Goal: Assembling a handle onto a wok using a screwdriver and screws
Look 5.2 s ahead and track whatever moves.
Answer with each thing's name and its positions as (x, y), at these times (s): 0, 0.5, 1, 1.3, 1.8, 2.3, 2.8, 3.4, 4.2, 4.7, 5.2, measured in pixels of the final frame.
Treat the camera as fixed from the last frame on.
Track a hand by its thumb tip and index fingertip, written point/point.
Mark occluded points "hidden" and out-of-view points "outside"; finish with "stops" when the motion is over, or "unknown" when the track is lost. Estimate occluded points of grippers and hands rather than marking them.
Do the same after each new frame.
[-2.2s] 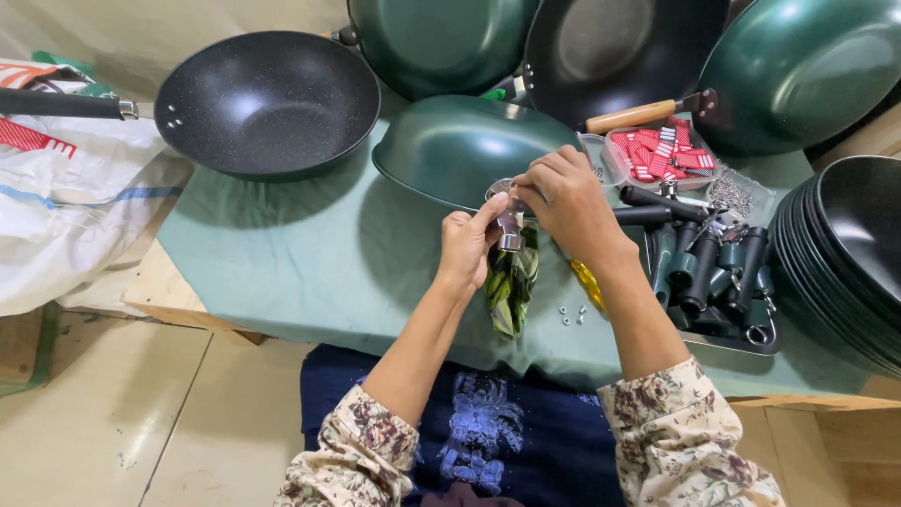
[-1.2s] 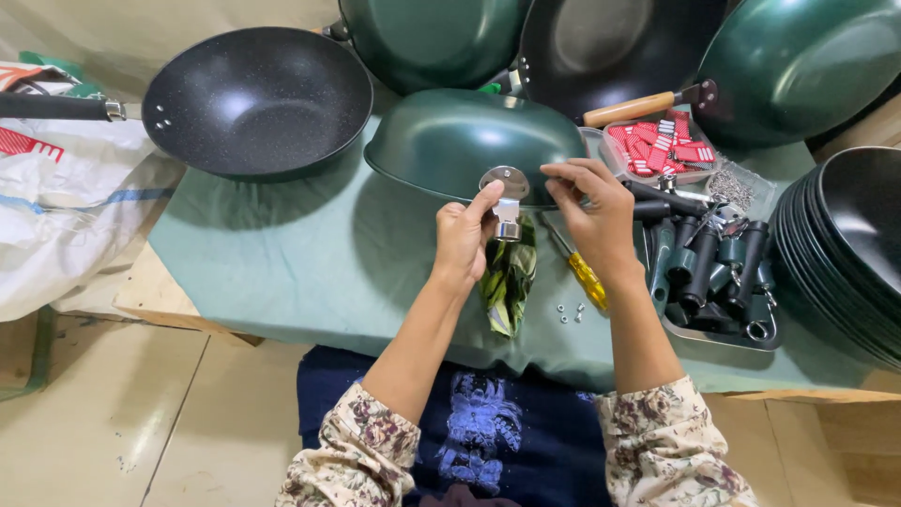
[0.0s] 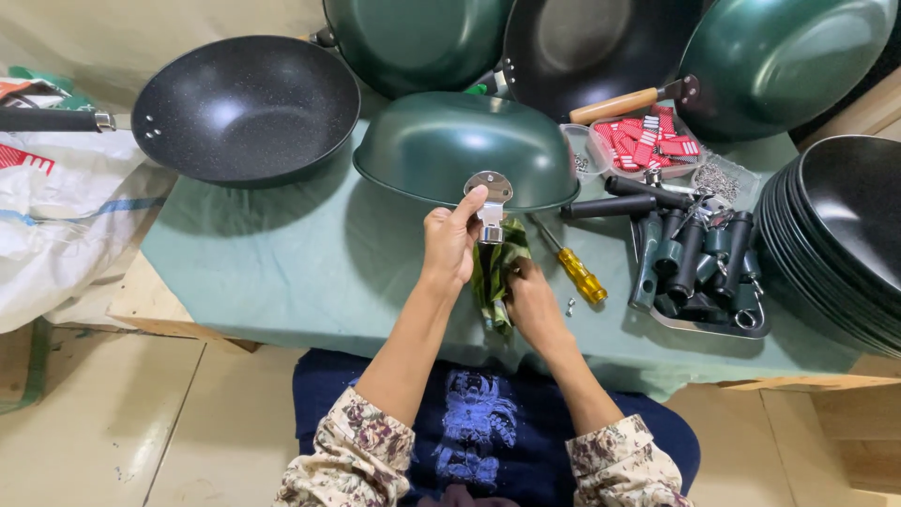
right hand: (509, 297)/(509, 281) (508, 283)/(509, 269) (518, 179)/(517, 172) (491, 181)/(488, 175) (485, 183)/(485, 177) (496, 180)/(491, 178) (492, 181)/(494, 177) (487, 181)/(500, 180) (491, 183)/(495, 167) (512, 176)/(487, 163) (535, 184)/(503, 188)

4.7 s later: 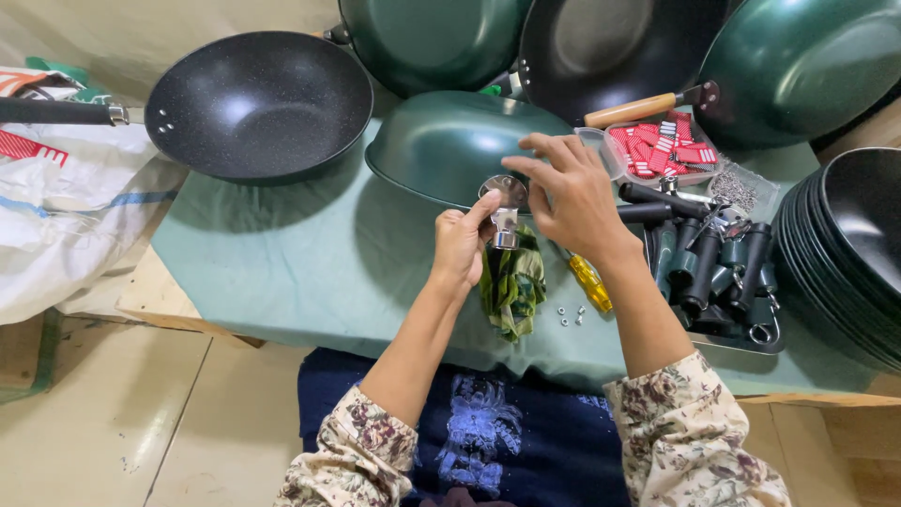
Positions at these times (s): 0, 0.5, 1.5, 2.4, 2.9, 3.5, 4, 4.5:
small silver screw: (581, 310) (581, 310) (581, 310) (584, 309) (573, 272) hidden hidden hidden
right hand: (531, 181)/(505, 167) (553, 189)/(521, 192) (507, 181)/(513, 176) (586, 307)/(588, 303) (571, 273)/(575, 269) (506, 213)/(510, 208) (507, 210)/(509, 206) (512, 221)/(520, 205)

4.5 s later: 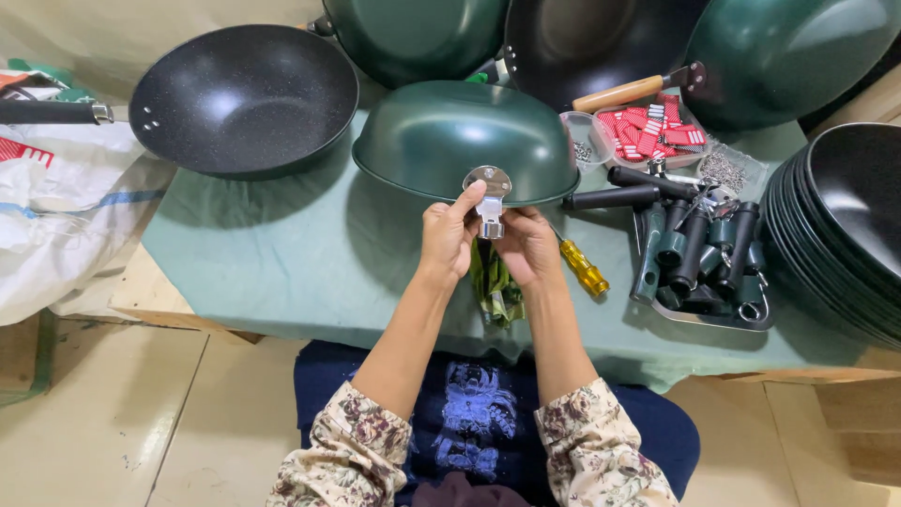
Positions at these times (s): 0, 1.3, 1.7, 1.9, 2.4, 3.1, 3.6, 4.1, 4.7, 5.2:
small silver nut: hidden (540, 229) (501, 182) (499, 180) (500, 174) hidden hidden hidden hidden hidden
right hand: (501, 212)/(509, 195) (539, 234)/(543, 224) (504, 186)/(507, 177) (503, 184)/(508, 179) (502, 174)/(510, 173) (491, 179)/(509, 169) (497, 183)/(514, 170) (521, 178)/(502, 170) (536, 188)/(509, 179) (503, 180)/(508, 178)

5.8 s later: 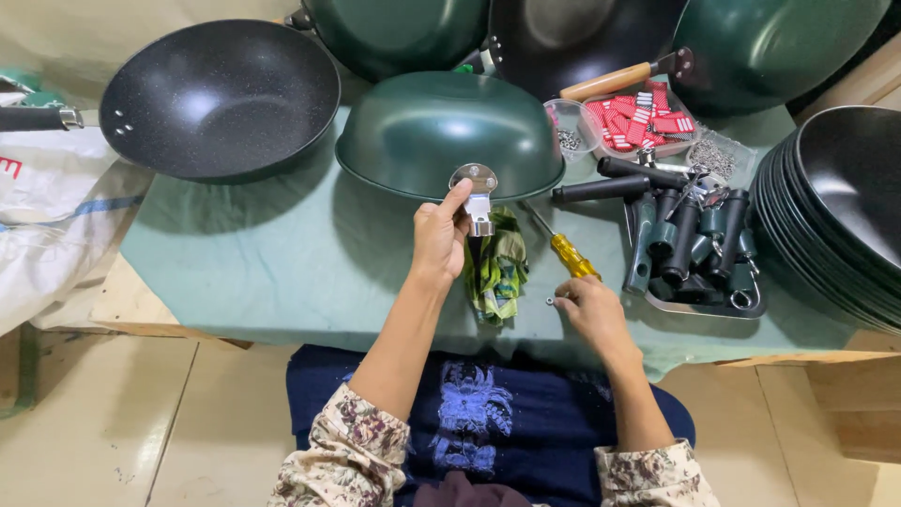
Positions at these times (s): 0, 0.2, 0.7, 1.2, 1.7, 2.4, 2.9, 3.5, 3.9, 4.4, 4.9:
small silver screw: (560, 301) (561, 301) (517, 223) hidden hidden hidden hidden hidden hidden hidden hidden
small silver nut: (549, 300) (549, 300) (549, 300) (549, 300) (549, 300) (549, 300) (549, 300) (548, 301) (534, 235) (440, 194) (439, 192)
left hand: (472, 180)/(458, 203) (467, 182)/(453, 203) (458, 182)/(452, 190) (455, 177)/(450, 181) (455, 180)/(449, 181) (455, 178)/(449, 178) (452, 185)/(449, 192) (453, 187)/(445, 203) stops
right hand: (557, 301)/(559, 293) (558, 299)/(562, 294) (521, 224)/(521, 211) (470, 189)/(474, 168) (461, 186)/(463, 163) (466, 197)/(466, 174) (504, 219)/(502, 196) (545, 302)/(547, 297) (536, 236)/(539, 228) (455, 182)/(462, 182) (452, 176)/(472, 183)

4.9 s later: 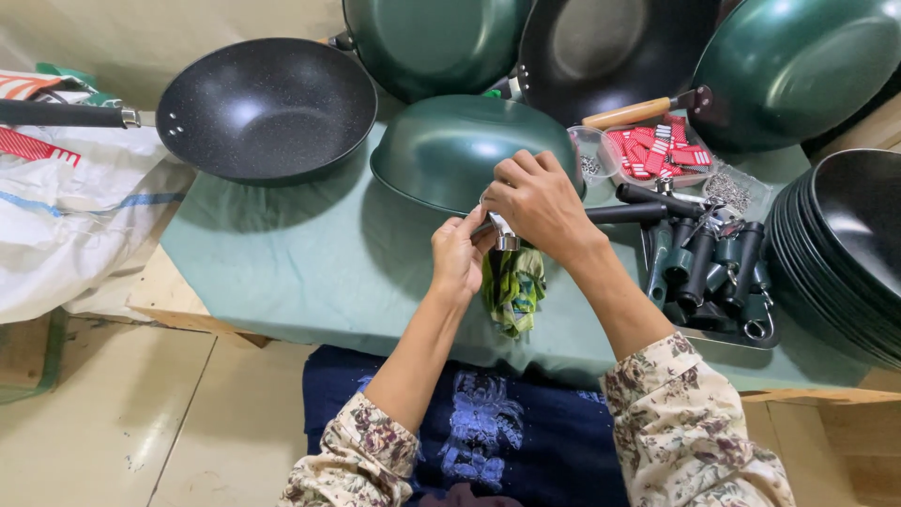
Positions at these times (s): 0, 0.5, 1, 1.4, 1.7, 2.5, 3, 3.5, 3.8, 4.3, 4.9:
chrome handle bracket: (503, 225) (502, 224) (501, 222) (501, 220) (501, 218) (499, 221) (496, 226) (496, 227) (492, 241) stops
green patterned cloth: (514, 289) (514, 289) (514, 289) (514, 289) (514, 289) (514, 289) (514, 289) (514, 289) (507, 291) (522, 283) (620, 221)
left hand: (482, 207)/(473, 223) (482, 206)/(473, 221) (480, 208)/(471, 223) (481, 207)/(473, 221) (480, 207)/(472, 221) (481, 207)/(472, 221) (479, 208)/(471, 223) (476, 218)/(468, 234) (474, 230)/(464, 246) stops
right hand: (483, 191)/(501, 199) (485, 196)/(493, 198) (484, 199)/(490, 184) (518, 191)/(492, 192) (520, 191)/(486, 187) (496, 197)/(490, 193) (480, 198)/(489, 199) (553, 241)/(557, 225) (480, 285)/(514, 260) (527, 285)/(520, 259) (614, 252)/(597, 240)

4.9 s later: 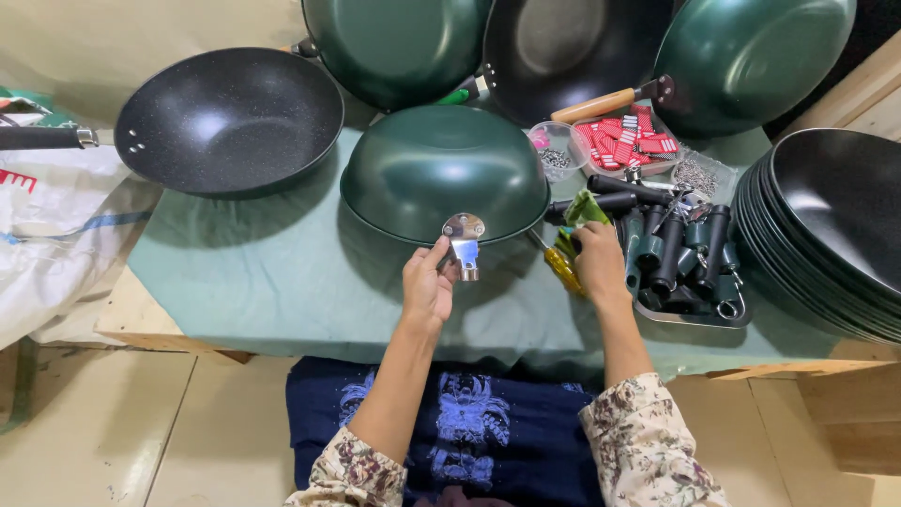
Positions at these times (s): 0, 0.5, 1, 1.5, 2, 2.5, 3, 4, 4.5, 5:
green wok with black interior: (445, 175) (442, 177) (442, 173) (444, 160) (453, 139) (464, 147) (458, 198) (467, 204) stops
chrome handle bracket: (465, 245) (463, 246) (438, 243) (397, 218) (321, 101) (319, 78) (326, 158) (341, 175) stops
green patterned cloth: (581, 218) (590, 237) stops
yellow-handled screwdriver: (558, 263) (558, 263) (558, 263) (558, 263) (558, 263) (558, 263) (558, 263) (567, 262) (643, 256) (513, 218)
left hand: (446, 235)/(436, 252) (444, 237)/(434, 253) (387, 258)/(343, 238) (347, 195)/(331, 159) (323, 134)/(327, 127) (351, 171)/(347, 185) (371, 237)/(367, 244) (382, 220)/(363, 237) (576, 257)/(587, 241) (504, 203)/(512, 194)
right hand: (589, 245)/(572, 235) (548, 201)/(544, 202) (536, 195)/(540, 201) (540, 179)/(527, 180) (528, 212)/(555, 201) (561, 217)/(560, 216) (576, 221)/(574, 207) (561, 270)/(567, 252) (631, 278)/(639, 252) (526, 233)/(532, 209)

